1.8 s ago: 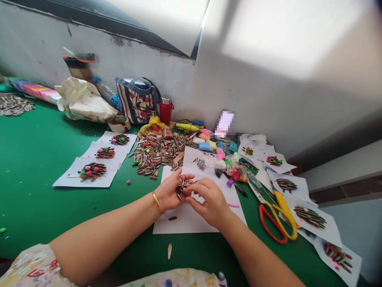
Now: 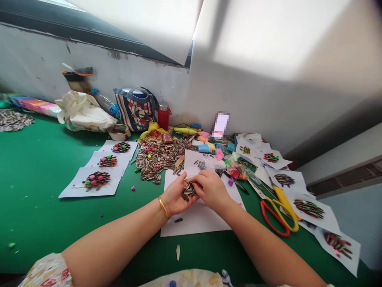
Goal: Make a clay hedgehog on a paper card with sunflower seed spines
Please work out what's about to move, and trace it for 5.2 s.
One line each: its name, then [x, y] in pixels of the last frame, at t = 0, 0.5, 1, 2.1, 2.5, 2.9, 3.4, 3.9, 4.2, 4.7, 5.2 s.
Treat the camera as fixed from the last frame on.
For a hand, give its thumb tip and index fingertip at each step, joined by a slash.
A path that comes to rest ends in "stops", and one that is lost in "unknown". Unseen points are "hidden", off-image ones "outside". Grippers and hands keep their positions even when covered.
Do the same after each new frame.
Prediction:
handful of striped sunflower seeds: [188, 191] [191, 197] hidden hidden hidden hidden hidden hidden hidden hidden [185, 182]
single sunflower seed: hidden [201, 185] [208, 179] [207, 179] [207, 179] [205, 179] [205, 179] [205, 180] [205, 180] [205, 180] hidden
left hand: [188, 173]/[196, 180] [204, 181]/[200, 189] [201, 180]/[201, 185] [196, 173]/[197, 177] [196, 174]/[197, 177] [196, 174]/[197, 178] [196, 173]/[197, 177] [196, 173]/[197, 177] [196, 173]/[197, 177] [196, 173]/[197, 177] [191, 168]/[196, 175]
right hand: [194, 182]/[190, 182] [204, 185]/[199, 187] [211, 179]/[210, 181] [209, 178]/[207, 180] [209, 178]/[207, 180] [212, 180]/[203, 177] [209, 180]/[204, 179] stops

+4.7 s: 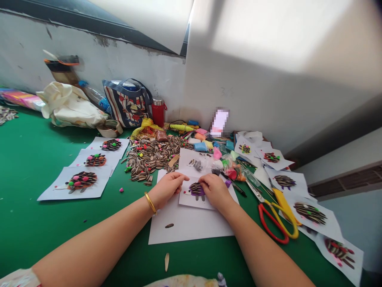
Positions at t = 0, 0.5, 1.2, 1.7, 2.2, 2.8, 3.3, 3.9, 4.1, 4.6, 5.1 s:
handful of striped sunflower seeds: hidden [175, 186] [176, 187] [176, 188] [179, 189] [181, 194] [183, 198] [180, 195] [178, 192] stops
single sunflower seed: hidden hidden hidden hidden hidden hidden [197, 184] [207, 179] [204, 185] stops
left hand: [188, 177]/[189, 180] [182, 171]/[188, 178] [181, 171]/[189, 179] [182, 172]/[189, 180] [177, 171]/[189, 175] [179, 172]/[196, 179] [193, 185]/[197, 188] [191, 183]/[192, 187] [187, 180]/[189, 183] stops
right hand: [203, 183]/[198, 184] [203, 182]/[198, 183] [204, 184]/[196, 181] [204, 186]/[193, 184] [201, 187]/[194, 181] [193, 191]/[189, 188] [203, 185]/[196, 180] [210, 180]/[210, 181] [208, 184]/[207, 186] [206, 184]/[205, 186] [206, 184]/[204, 187]

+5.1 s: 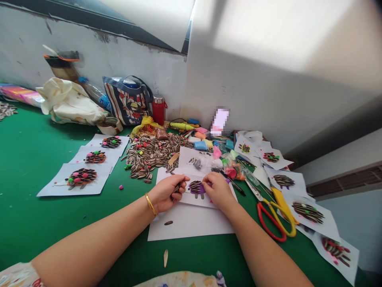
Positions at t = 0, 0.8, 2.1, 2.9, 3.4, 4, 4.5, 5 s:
handful of striped sunflower seeds: [177, 188] [181, 191] [175, 188] [179, 191] [184, 204] [175, 185] stops
single sunflower seed: hidden hidden hidden [196, 182] [191, 184] [205, 187] [201, 188] [201, 188]
left hand: [186, 176]/[188, 179] [180, 170]/[196, 178] [180, 173]/[186, 178] [178, 171]/[191, 180] [188, 177]/[200, 194] [176, 168]/[186, 175] stops
right hand: [205, 182]/[203, 185] [194, 191]/[189, 183] [205, 183]/[203, 186] [204, 184]/[199, 182] [192, 194]/[185, 192] [210, 188]/[206, 187] [206, 188]/[202, 189] [206, 188]/[202, 190]

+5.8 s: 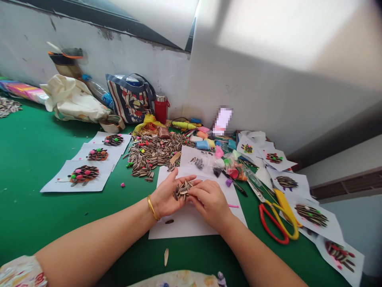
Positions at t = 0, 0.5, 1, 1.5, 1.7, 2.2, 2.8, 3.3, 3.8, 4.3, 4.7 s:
handful of striped sunflower seeds: [182, 191] [180, 189] [177, 188] [177, 188] [177, 188] [176, 183] [179, 184] [180, 186] [176, 184] stops
single sunflower seed: hidden [210, 182] [204, 188] [203, 189] [203, 189] hidden hidden hidden hidden hidden hidden
single sunflower seed: hidden hidden hidden hidden hidden hidden hidden [198, 185] [206, 181] stops
left hand: [180, 169]/[196, 176] [187, 174]/[192, 181] [183, 173]/[189, 178] [183, 172]/[188, 177] [183, 172]/[188, 177] [180, 169]/[186, 174] [176, 166]/[189, 170] [178, 167]/[191, 172] [174, 167]/[183, 170] stops
right hand: [191, 196]/[187, 194] [213, 182]/[210, 180] [208, 190]/[206, 192] [208, 190]/[205, 193] [208, 190]/[205, 193] [200, 201]/[197, 205] [187, 211]/[189, 210] [203, 186]/[201, 188] [211, 180]/[209, 183] [209, 182]/[208, 185] [209, 183]/[207, 186]

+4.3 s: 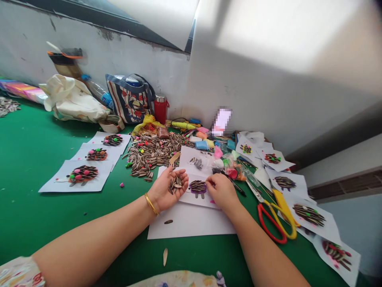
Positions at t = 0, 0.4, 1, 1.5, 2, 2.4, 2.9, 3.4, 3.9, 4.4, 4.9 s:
handful of striped sunflower seeds: [175, 183] [176, 184] [181, 190] [184, 195] hidden hidden hidden hidden hidden hidden [183, 188]
single sunflower seed: hidden hidden hidden [193, 185] [196, 189] [196, 191] [208, 185] [205, 185] [205, 185] [204, 185] hidden
left hand: [174, 167]/[183, 170] [174, 167]/[183, 171] [179, 169]/[194, 175] [191, 178]/[197, 185] [194, 178]/[189, 187] [199, 184]/[190, 190] [194, 178]/[190, 184] [193, 176]/[190, 183] [191, 173]/[188, 181] [189, 172]/[188, 181] [180, 167]/[194, 174]
right hand: [208, 182]/[207, 185] [208, 183]/[206, 186] [193, 192]/[189, 188] [198, 187]/[194, 187] [199, 191]/[200, 197] [196, 195]/[196, 197] [214, 184]/[213, 187] [209, 185]/[208, 188] [208, 185]/[208, 188] [208, 184]/[207, 187] [203, 186]/[200, 185]

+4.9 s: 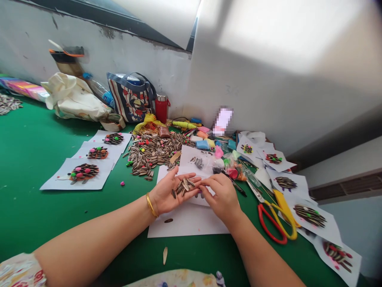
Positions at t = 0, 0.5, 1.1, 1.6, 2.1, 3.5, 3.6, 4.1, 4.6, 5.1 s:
left hand: [180, 166]/[194, 173] [193, 177]/[194, 185] [199, 185]/[193, 187] [193, 177]/[186, 178] [192, 177]/[187, 178] [180, 168]/[197, 176] [181, 169]/[199, 178] [185, 169]/[201, 181] [182, 168]/[200, 179] [180, 168]/[197, 176]
right hand: [203, 185]/[201, 184] [203, 186]/[199, 187] [198, 191]/[198, 191] [201, 191]/[199, 193] [198, 191]/[196, 193] [196, 190]/[192, 187] [195, 191]/[192, 187] [198, 189]/[194, 190] [195, 192]/[190, 190] [204, 187]/[197, 185]

